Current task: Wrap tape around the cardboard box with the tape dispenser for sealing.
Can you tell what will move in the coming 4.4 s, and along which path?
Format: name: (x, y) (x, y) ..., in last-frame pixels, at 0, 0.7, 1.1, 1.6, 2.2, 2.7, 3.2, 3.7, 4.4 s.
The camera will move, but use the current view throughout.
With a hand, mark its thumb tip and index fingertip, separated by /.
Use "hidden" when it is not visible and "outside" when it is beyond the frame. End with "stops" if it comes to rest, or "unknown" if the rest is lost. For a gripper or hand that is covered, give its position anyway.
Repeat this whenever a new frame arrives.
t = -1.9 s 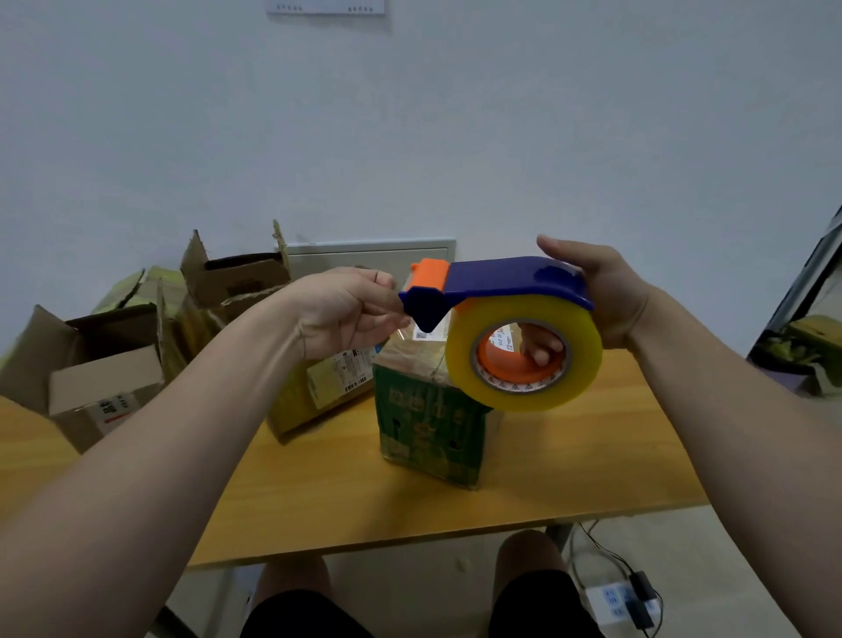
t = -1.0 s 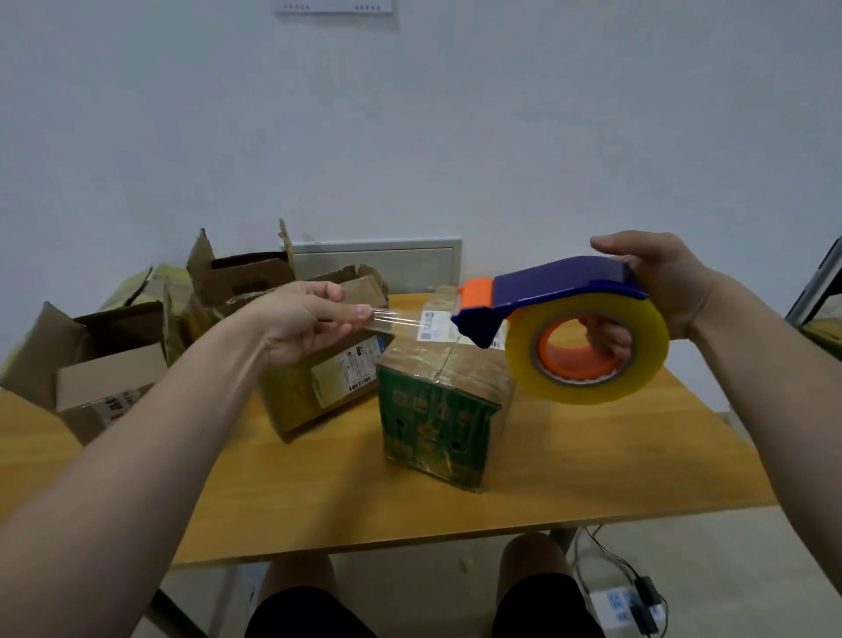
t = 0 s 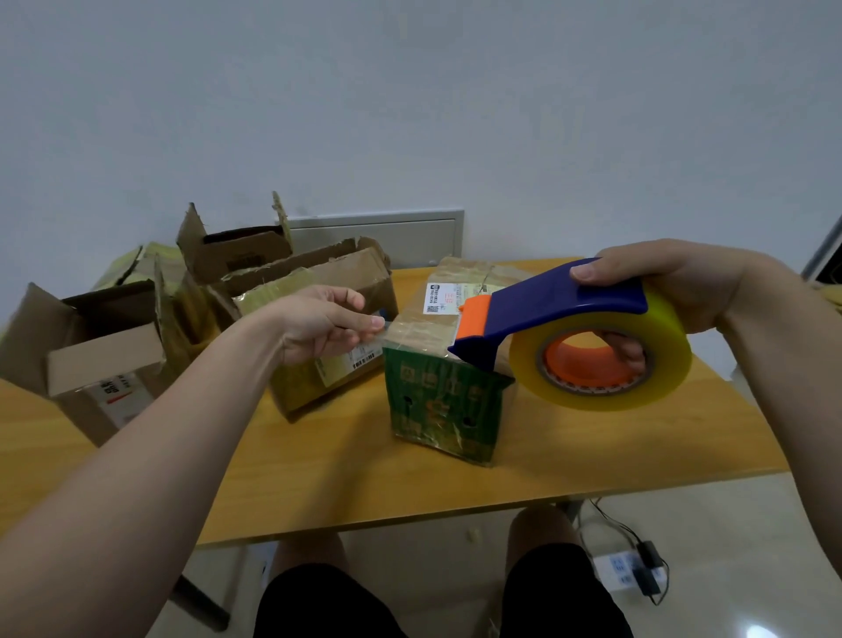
blue and orange tape dispenser: (581, 329) (608, 344) (588, 355) (594, 349) (604, 324) (648, 303) (681, 321) (676, 333) (694, 310)
green printed cardboard box: (447, 372) (447, 372) (447, 372) (458, 372) (478, 349) (509, 321) (519, 327) stops
left hand: (379, 327)/(367, 306) (403, 321)/(384, 299) (404, 330)/(385, 305) (393, 337)/(395, 330) (480, 286)/(488, 280) (486, 295)/(498, 282) (542, 287)/(505, 275) (540, 289)/(521, 268) (544, 299)/(524, 270)
right hand: (578, 276)/(565, 321) (610, 300)/(585, 334) (596, 317)/(553, 333) (604, 315)/(563, 331) (615, 288)/(596, 313) (664, 259)/(633, 296) (696, 285)/(645, 326) (688, 291)/(631, 325) (684, 279)/(666, 322)

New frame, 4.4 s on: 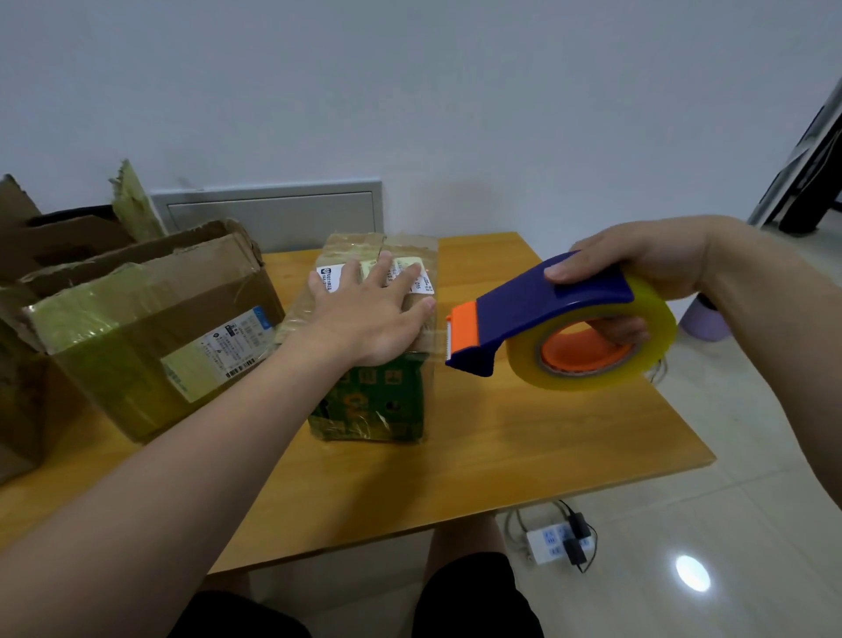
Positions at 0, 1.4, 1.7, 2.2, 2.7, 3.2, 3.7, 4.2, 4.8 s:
blue and orange tape dispenser: (572, 320) (496, 250) (396, 231) (414, 243) (444, 257) (413, 216) (409, 226) (472, 214) (427, 213)
green printed cardboard box: (374, 343) (368, 347) (365, 345) (368, 342) (368, 338) (352, 343) (351, 333) (383, 339) (406, 357)
left hand: (432, 294)/(418, 258) (439, 290)/(410, 281) (340, 283)/(345, 303) (384, 288)/(366, 296) (436, 333)/(386, 308) (409, 341)/(375, 302) (414, 319)/(337, 264) (364, 381)/(372, 266) (384, 259)/(352, 266)
right hand: (555, 285)/(549, 330) (442, 222)/(489, 249) (374, 215)/(418, 249) (403, 226)/(415, 271) (435, 223)/(429, 259) (399, 193)/(408, 240) (399, 210)/(400, 243) (468, 190)/(467, 238) (408, 220)/(449, 248)

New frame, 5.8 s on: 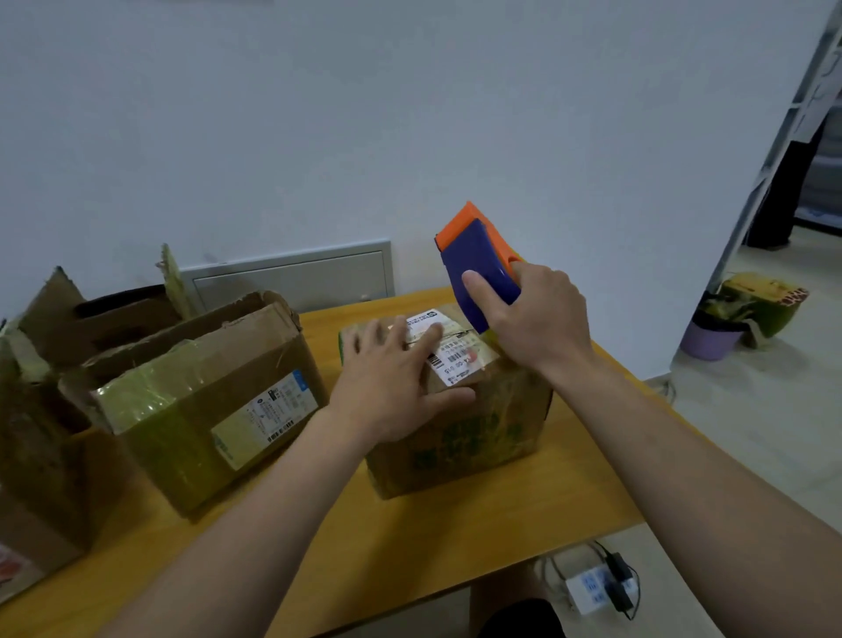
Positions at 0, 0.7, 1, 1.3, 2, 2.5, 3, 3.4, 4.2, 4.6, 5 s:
blue and orange tape dispenser: (480, 267) (477, 271) (480, 283) (446, 305) (431, 324) (448, 329) (469, 339) (475, 341) (476, 340) (483, 350) (523, 340)
green printed cardboard box: (450, 399) (440, 398) (423, 417) stops
left hand: (474, 391)/(443, 323) (439, 429)/(455, 349) (402, 379)/(406, 330) (327, 291)/(349, 283) (322, 314)/(358, 313) (329, 331)/(350, 318) (336, 356)/(346, 322) (344, 358)/(365, 332) (342, 350)/(352, 338) (346, 355)/(351, 338) (321, 347)/(325, 337)
right hand: (467, 272)/(496, 300) (471, 256)/(480, 295) (499, 227)/(456, 259) (456, 247)/(420, 285) (422, 275)/(399, 308) (445, 278)/(416, 312) (472, 283)/(430, 319) (483, 284)/(436, 318) (492, 265)/(450, 308) (496, 283)/(454, 334) (518, 283)/(478, 328)

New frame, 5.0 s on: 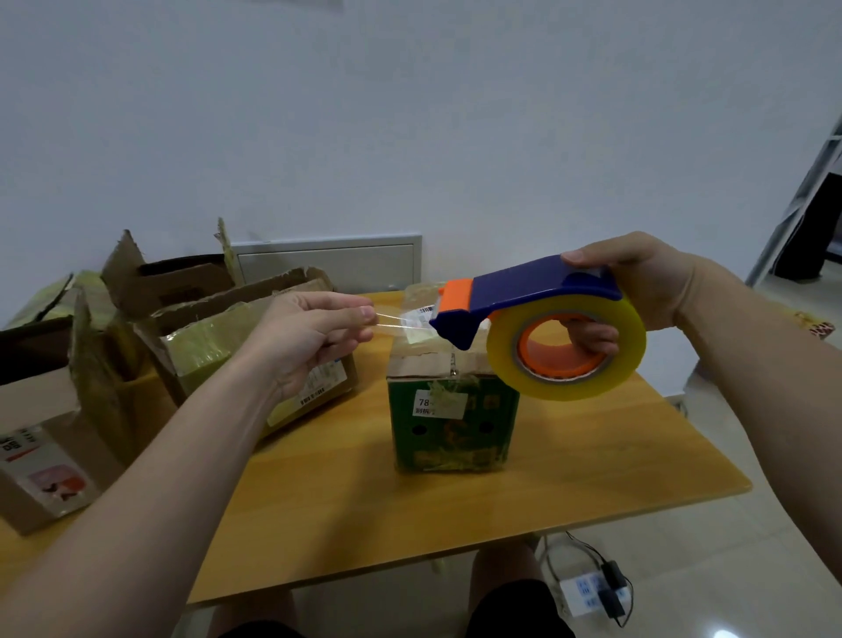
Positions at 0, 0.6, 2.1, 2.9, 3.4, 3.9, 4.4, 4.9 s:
blue and orange tape dispenser: (553, 321) (560, 321) (573, 331) (642, 344) (671, 352) (667, 352) (657, 360) (681, 367)
green printed cardboard box: (451, 385) (451, 385) (450, 383) (457, 381) (458, 381) (462, 382) (465, 380) (471, 379)
left hand: (371, 314)/(372, 307) (372, 313)/(373, 303) (403, 357)/(395, 311) (476, 325)/(475, 305) (502, 324)/(478, 316) (517, 324)/(475, 317) (535, 344)/(475, 317) (544, 341)/(478, 315)
right hand: (554, 269)/(511, 310) (556, 269)/(536, 316) (543, 303)/(540, 335) (625, 310)/(625, 350) (664, 313)/(632, 358) (665, 316)/(635, 355) (649, 342)/(651, 369) (681, 350)/(662, 374)

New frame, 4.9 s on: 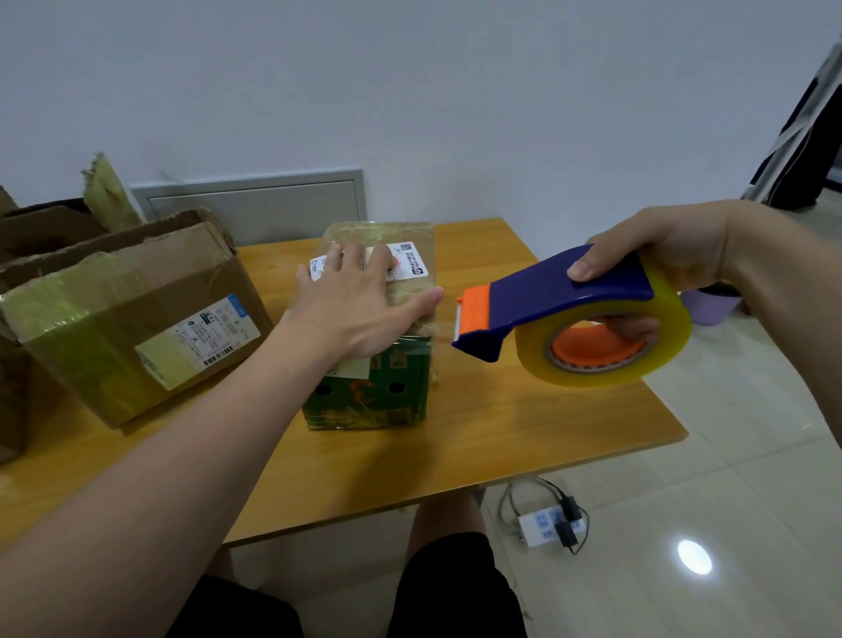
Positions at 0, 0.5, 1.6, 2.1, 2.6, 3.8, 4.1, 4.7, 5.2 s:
blue and orange tape dispenser: (584, 313) (556, 303) (419, 211) (383, 184) (401, 195) (375, 193) (360, 198) (386, 194) (381, 201)
green printed cardboard box: (371, 333) (371, 333) (348, 333) (321, 330) (340, 329) (318, 337) (311, 344) (322, 351) (321, 358)
left hand: (441, 287)/(391, 258) (441, 290)/(391, 258) (448, 329)/(393, 301) (342, 307)/(354, 289) (375, 292)/(368, 297) (390, 330)/(360, 322) (384, 332)/(361, 323) (266, 267)/(305, 272) (242, 273)/(293, 270)
right hand: (578, 292)/(569, 321) (497, 303)/(553, 322) (394, 189)/(439, 227) (382, 163)/(378, 190) (406, 177)/(389, 206) (353, 211)/(362, 212) (332, 216)/(350, 222) (331, 227)/(390, 224) (324, 233)/(379, 220)

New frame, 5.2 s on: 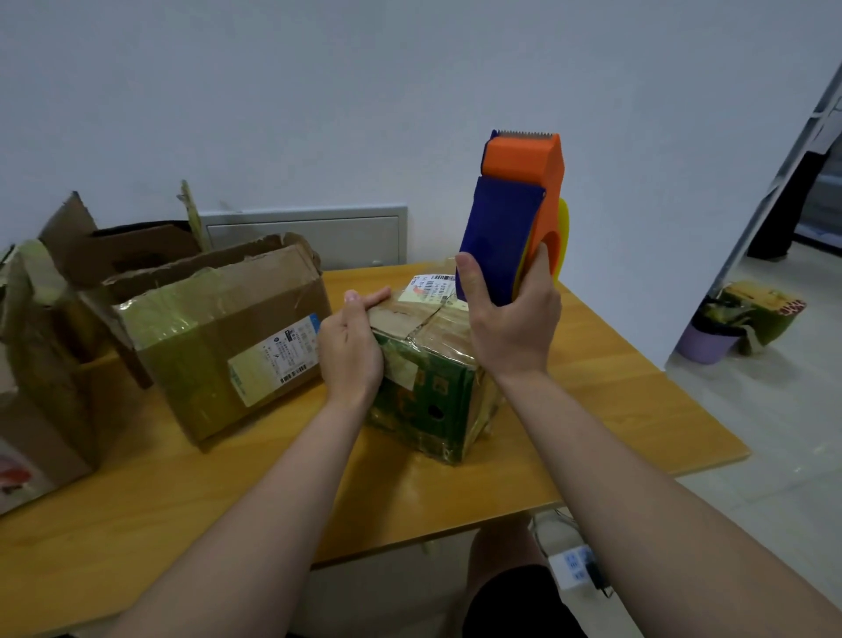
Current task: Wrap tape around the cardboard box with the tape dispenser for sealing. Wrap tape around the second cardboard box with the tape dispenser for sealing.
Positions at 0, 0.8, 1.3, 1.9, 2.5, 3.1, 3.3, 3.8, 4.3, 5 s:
blue and orange tape dispenser: (513, 224) (580, 281) (564, 306) (550, 301) (408, 307) (437, 268) (458, 273) (427, 285) (426, 294) (437, 260)
green printed cardboard box: (434, 368) (451, 353) (478, 334) (512, 256) (503, 262) stops
brown cardboard box with yellow tape and white-blue label: (224, 338) (224, 338) (224, 338) (224, 338) (237, 338) (301, 363) (308, 363) (298, 380) (294, 379) (309, 385)
left hand: (348, 289)/(387, 290) (509, 348)/(468, 317) (478, 337)/(417, 277) (499, 268)/(480, 225) (295, 296)/(255, 243) (338, 363)/(325, 302) (340, 369)/(324, 330) (286, 331)/(254, 292) (282, 313)/(257, 283) (297, 329)/(263, 333)
right hand: (461, 251)/(502, 241) (556, 273)/(567, 277) (549, 300)/(557, 301) (538, 297)/(538, 302) (395, 307)/(394, 315) (416, 270)/(425, 276) (417, 277)/(446, 278) (369, 307)/(415, 307) (370, 322)/(420, 309) (389, 297)/(416, 283)

